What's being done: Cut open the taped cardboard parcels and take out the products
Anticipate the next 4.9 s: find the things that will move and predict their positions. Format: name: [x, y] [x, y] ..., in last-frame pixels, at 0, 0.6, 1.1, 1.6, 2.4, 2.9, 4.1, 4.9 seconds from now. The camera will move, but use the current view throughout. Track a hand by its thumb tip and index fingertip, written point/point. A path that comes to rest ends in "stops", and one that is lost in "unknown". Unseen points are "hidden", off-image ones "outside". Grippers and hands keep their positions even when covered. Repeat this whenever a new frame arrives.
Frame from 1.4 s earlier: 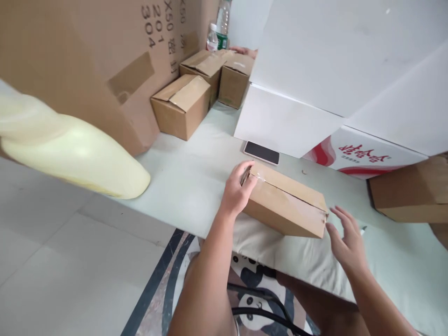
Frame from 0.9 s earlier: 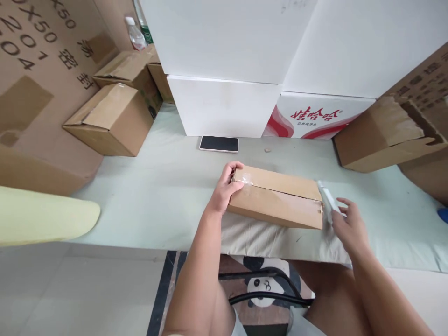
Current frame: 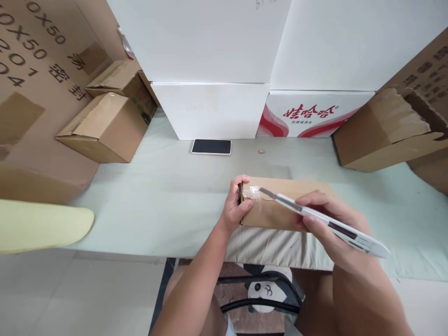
brown cardboard parcel: [283, 203] [284, 199] [286, 200] [286, 201] [288, 205] [294, 205] [278, 216] [282, 215]
white utility knife: [326, 222] [314, 227] [311, 226] [318, 229] [396, 237] hidden hidden hidden
left hand: [252, 202]/[249, 182] [251, 200]/[247, 181] [250, 199]/[246, 181] [248, 201]/[246, 182] [243, 197]/[239, 179] [252, 199]/[255, 203] [240, 205]/[233, 210] [226, 201]/[231, 205]
right hand: [299, 212]/[293, 208] [287, 219]/[282, 219] [284, 218]/[276, 218] [291, 217]/[283, 219] [356, 208]/[346, 208] unknown

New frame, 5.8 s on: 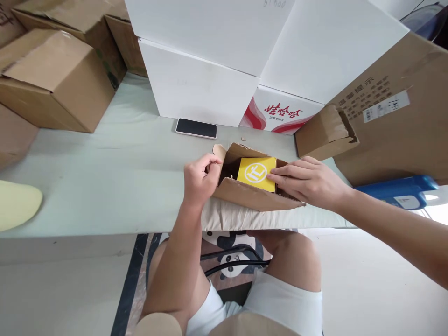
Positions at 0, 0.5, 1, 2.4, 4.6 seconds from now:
brown cardboard parcel: [255, 182] [256, 182] [258, 182] [261, 179] [260, 162]
yellow product box: [257, 175] [260, 175] [276, 181] [273, 177] [289, 252]
left hand: [215, 166]/[221, 169] [218, 167]/[224, 172] [219, 168]/[224, 173] [220, 166]/[227, 171] [230, 179]/[225, 175]
right hand: [279, 184]/[264, 181] [278, 186]/[268, 183] [299, 194]/[290, 191] [299, 178]/[288, 168] [337, 252]/[321, 232]

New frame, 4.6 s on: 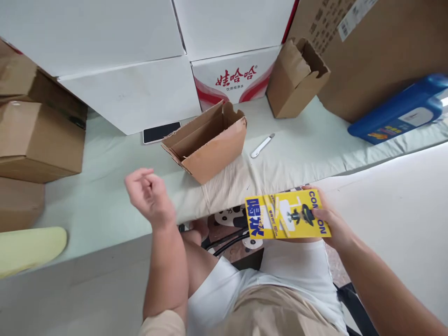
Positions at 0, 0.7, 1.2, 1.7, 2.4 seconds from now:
yellow product box: [288, 215] [250, 255] [180, 324] [102, 50] [336, 76]
left hand: [163, 178]/[160, 175] [216, 261]/[233, 234] [198, 290]/[215, 232] [95, 46]/[141, 82] [118, 213]/[150, 207]
right hand: [307, 205]/[299, 189] [304, 273]/[275, 210] [245, 276]/[225, 190] [129, 63]/[142, 72] [350, 106]/[319, 86]

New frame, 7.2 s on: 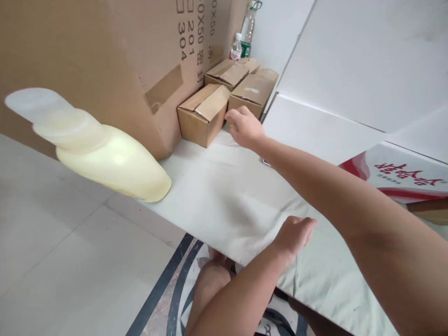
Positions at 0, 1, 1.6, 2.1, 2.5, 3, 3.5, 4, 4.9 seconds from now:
brown cardboard parcel: [204, 114] [342, 231] [352, 241] [352, 253] [378, 269] [386, 274] stops
white utility knife: hidden hidden [437, 269] [447, 269] hidden outside outside outside outside
left hand: [317, 223]/[299, 234] [276, 189]/[275, 185] [353, 237]/[335, 206] [360, 257]/[346, 229] [376, 273]/[359, 241] [382, 278]/[363, 244] [381, 276]/[363, 244] [382, 277]/[364, 245] [384, 279]/[365, 244]
right hand: [233, 128]/[222, 120] [410, 253]/[385, 223] [409, 256]/[404, 251] [425, 260]/[415, 250] outside outside outside outside outside

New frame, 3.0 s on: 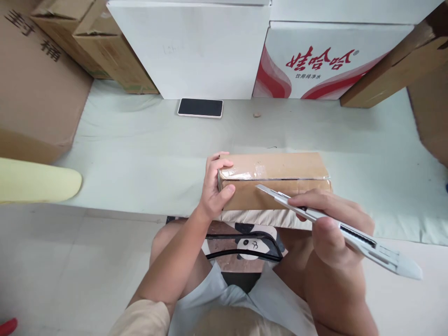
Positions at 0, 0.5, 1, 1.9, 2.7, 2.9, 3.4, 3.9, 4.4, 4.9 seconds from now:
white utility knife: hidden hidden hidden hidden hidden [339, 217] [380, 210] [335, 172] [352, 153] [352, 153]
left hand: [235, 190]/[232, 166] [234, 189]/[232, 166] [235, 189]/[233, 166] [236, 190]/[233, 165] [238, 191]/[234, 166] [238, 191]/[234, 166] [237, 193]/[231, 163] [225, 180]/[211, 152] [215, 168]/[231, 173] [206, 194]/[230, 182]
right hand: [314, 216]/[289, 210] [292, 229]/[293, 222] [301, 217]/[296, 215] [298, 217]/[293, 220] [297, 220]/[293, 224] [296, 213]/[290, 219] [395, 223]/[384, 229] [316, 172]/[318, 166] [346, 176]/[324, 179] [371, 214]/[313, 197]

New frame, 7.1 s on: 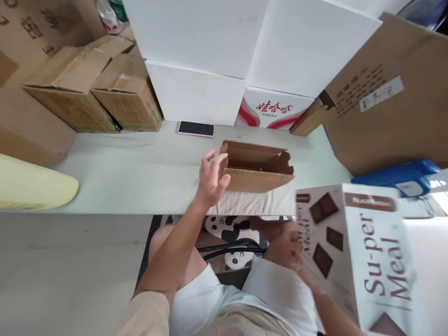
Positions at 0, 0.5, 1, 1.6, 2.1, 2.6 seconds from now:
white Super Meal box: hidden [281, 313] [262, 111] [315, 65] [311, 151] hidden
left hand: [228, 176]/[225, 156] [242, 333]/[260, 303] [252, 141]/[241, 138] [199, 110]/[204, 120] [206, 151]/[207, 156] [207, 148]/[207, 155]

